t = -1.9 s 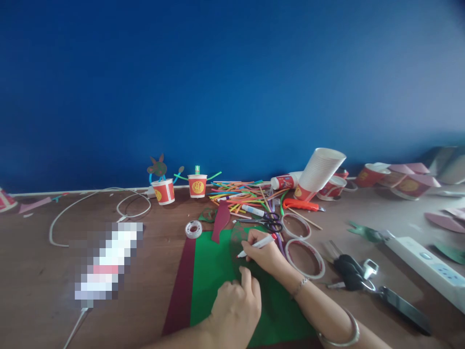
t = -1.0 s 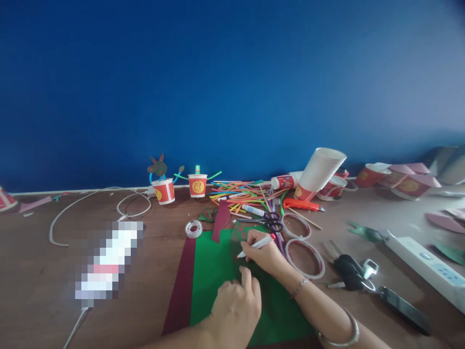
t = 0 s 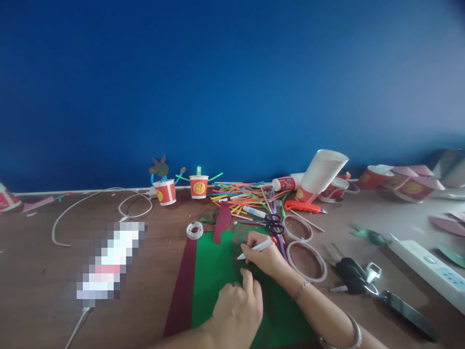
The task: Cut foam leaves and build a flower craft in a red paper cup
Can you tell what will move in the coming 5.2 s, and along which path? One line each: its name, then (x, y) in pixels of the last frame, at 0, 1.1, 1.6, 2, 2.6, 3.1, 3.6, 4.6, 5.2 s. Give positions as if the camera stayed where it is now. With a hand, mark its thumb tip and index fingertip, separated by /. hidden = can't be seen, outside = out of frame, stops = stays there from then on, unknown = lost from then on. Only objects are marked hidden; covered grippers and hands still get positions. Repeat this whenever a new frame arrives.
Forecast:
white marker with red end: (257, 248) (256, 249) (258, 248) (258, 248) (280, 232) (275, 239) (261, 259) (268, 254) (277, 250)
red marker cap: hidden hidden hidden hidden hidden (227, 251) (223, 250) (244, 259) (246, 249)
left hand: (247, 291)/(250, 282) (247, 292)/(251, 282) (246, 293)/(250, 282) (245, 293)/(249, 282) (245, 295)/(251, 284) (220, 233)/(227, 223) (222, 226)/(223, 224) (239, 247)/(246, 270) (233, 238)/(239, 255)
right hand: (242, 247)/(250, 251) (242, 246)/(250, 251) (244, 246)/(252, 251) (245, 246)/(252, 251) (266, 223)/(272, 235) (261, 228)/(264, 240) (250, 249)/(250, 256) (260, 241)/(257, 263) (255, 237)/(257, 254)

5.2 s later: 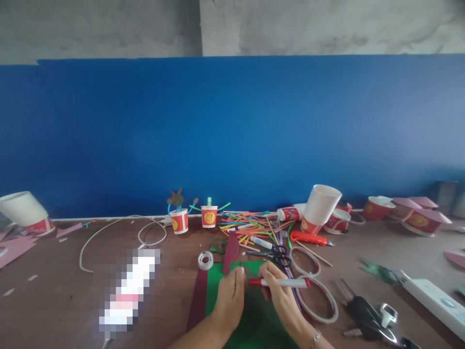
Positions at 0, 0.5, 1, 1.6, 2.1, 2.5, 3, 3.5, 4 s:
white marker with red end: (283, 283) (283, 284) (281, 284) (306, 274) (286, 270) (286, 270) (287, 283) (283, 279) (282, 279)
red paper cup with flower and blue stems: (179, 221) (179, 221) (179, 221) (179, 221) (171, 219) (164, 217) (245, 265) (248, 270) (248, 270)
left hand: (241, 269)/(247, 288) (257, 294)/(264, 283) (268, 301)/(273, 294) (247, 276)/(249, 286) unknown
right hand: (261, 269)/(264, 287) (258, 272)/(263, 286) (270, 268)/(270, 282) (293, 261)/(293, 279) (278, 255)/(265, 257) (279, 255)/(265, 260) (277, 273)/(278, 273) (273, 270)/(273, 271) (273, 270)/(273, 271)

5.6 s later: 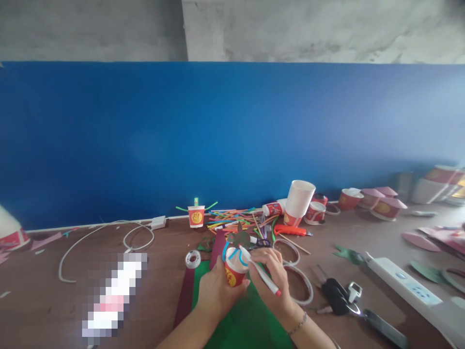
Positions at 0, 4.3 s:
white marker with red end: (262, 272) (244, 245)
red paper cup with flower and blue stems: (235, 267) (165, 222)
right hand: (254, 266)/(253, 264) (236, 277)/(239, 266)

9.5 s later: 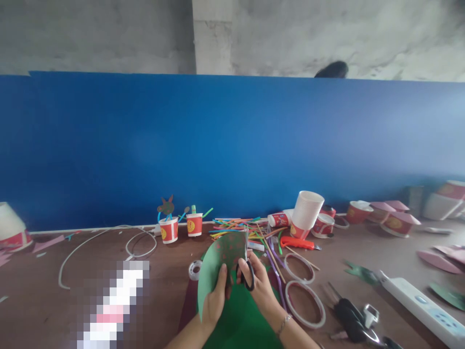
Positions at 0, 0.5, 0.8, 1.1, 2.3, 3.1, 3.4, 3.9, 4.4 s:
green sheet piece with red dots: hidden (220, 255) (218, 254) (215, 253) (211, 249) (207, 247) (206, 247) (226, 257) (230, 242)
black-handled scissors: (247, 261) (247, 260) (247, 259) (246, 259) (245, 261) (245, 262) (245, 262) (260, 254) (248, 265)
right hand: (240, 261)/(240, 264) (239, 263)/(240, 266) (238, 263)/(240, 267) (239, 261)/(241, 267) (238, 265)/(242, 269) (237, 266)/(243, 273) (237, 266)/(242, 273) (250, 257)/(253, 253) (236, 269)/(243, 265)

